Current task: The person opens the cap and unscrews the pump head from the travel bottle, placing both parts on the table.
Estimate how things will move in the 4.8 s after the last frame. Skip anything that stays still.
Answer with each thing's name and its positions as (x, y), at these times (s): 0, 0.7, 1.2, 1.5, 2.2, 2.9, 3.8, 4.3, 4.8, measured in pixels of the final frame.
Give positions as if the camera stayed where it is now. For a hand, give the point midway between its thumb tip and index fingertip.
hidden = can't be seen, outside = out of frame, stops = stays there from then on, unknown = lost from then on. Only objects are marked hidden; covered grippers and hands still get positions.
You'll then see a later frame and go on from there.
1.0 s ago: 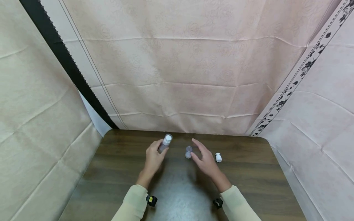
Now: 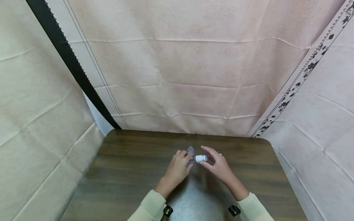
clear travel bottle: (191, 160) (197, 163) (197, 164) (196, 165) (186, 161) (184, 162) (184, 162) (185, 161) (189, 163)
clear plastic cap: (204, 158) (209, 161) (210, 163) (213, 164) (214, 160) (207, 164) (204, 166) stops
white pump head: (201, 158) (206, 161) (206, 163) (205, 164) (195, 158) (193, 158) (193, 159) (194, 158) (198, 160)
right hand: (199, 154) (202, 161) (203, 163) (205, 163) (212, 161) (204, 166) (202, 168) (206, 164) (211, 163)

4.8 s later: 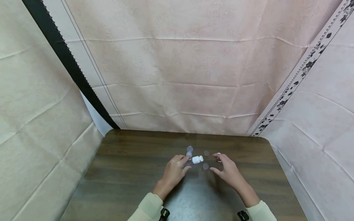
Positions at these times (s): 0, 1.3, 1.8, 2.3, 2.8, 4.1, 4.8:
clear travel bottle: (189, 162) (197, 164) stops
white pump head: (197, 160) (206, 164) stops
left hand: (190, 162) (197, 164) stops
right hand: (210, 162) (201, 164) (201, 165) (203, 160) (202, 163) stops

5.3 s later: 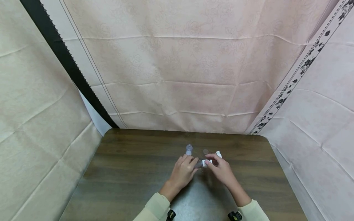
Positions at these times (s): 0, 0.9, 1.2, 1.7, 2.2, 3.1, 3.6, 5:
white pump head: (207, 163) (207, 164) (207, 164) (207, 164) (208, 163) (215, 160) (220, 164) (221, 169)
right hand: (204, 159) (204, 165) (203, 161) (205, 163) (204, 164) (214, 160) (219, 164) (219, 168)

